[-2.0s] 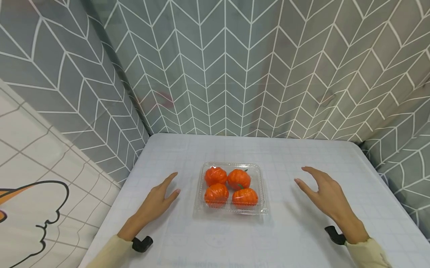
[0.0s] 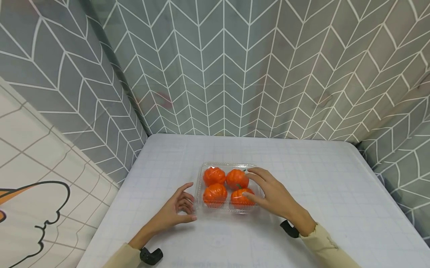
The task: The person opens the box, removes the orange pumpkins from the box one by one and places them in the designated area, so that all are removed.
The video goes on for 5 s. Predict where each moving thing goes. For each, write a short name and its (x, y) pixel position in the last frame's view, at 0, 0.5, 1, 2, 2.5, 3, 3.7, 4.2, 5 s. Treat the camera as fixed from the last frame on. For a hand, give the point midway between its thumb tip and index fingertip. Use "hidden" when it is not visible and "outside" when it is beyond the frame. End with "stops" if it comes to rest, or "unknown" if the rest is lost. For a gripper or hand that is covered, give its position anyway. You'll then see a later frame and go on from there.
left hand: (191, 202) (194, 201) (196, 202) (199, 197) stops
right hand: (243, 187) (229, 196) (220, 202) (218, 200) (218, 199) (218, 199) (218, 199) (218, 197) (225, 198)

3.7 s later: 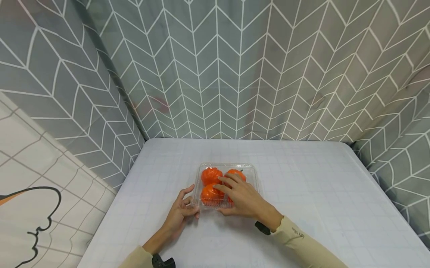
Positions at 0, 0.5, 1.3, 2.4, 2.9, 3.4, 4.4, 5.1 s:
clear plastic hinged box lid: (227, 186) (227, 186) (227, 185) (227, 185) (227, 183) (226, 178) hidden (229, 173)
right hand: (215, 200) (215, 199) (221, 200) (238, 201) (240, 201) (240, 196) unknown

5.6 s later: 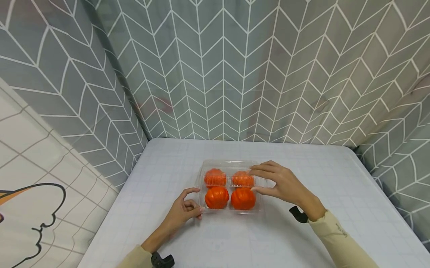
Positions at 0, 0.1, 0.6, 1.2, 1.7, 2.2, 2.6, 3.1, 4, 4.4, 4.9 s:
clear plastic hinged box lid: (232, 172) (233, 171) (230, 163) (231, 157) (230, 153) (230, 150) (230, 148) (231, 146) (232, 144) (231, 145) (231, 149)
right hand: (250, 184) (251, 181) (257, 171) (264, 164) (262, 153) (263, 146) (263, 142) (261, 139) (257, 144) (255, 152) (253, 156)

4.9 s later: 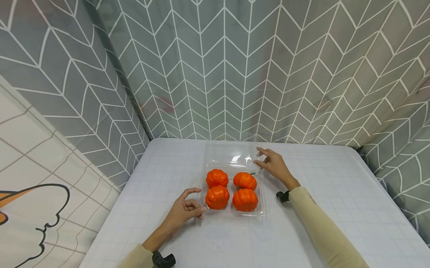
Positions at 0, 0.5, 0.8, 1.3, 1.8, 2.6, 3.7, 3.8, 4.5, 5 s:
right hand: (255, 156) (255, 158) (255, 159) (255, 160) (257, 159) (251, 165) (242, 184) (241, 185) (240, 197) (240, 199)

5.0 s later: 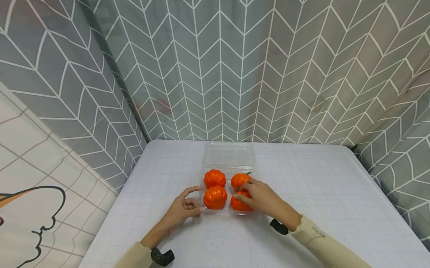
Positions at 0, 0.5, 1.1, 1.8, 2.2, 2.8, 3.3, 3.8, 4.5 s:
small orange pumpkin: (243, 201) (241, 201) (241, 198) (244, 191) (246, 188) (249, 184) (252, 180) (257, 178) (266, 174)
right hand: (238, 198) (238, 204) (236, 200) (241, 193) (243, 190) (247, 186) (250, 183) (255, 180) (265, 175)

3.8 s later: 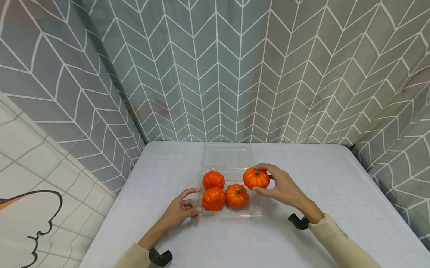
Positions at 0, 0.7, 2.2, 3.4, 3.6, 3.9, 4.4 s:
small orange pumpkin: (256, 179) (264, 174) (281, 167) (285, 162) stops
right hand: (254, 181) (263, 176) (280, 168) (284, 162) stops

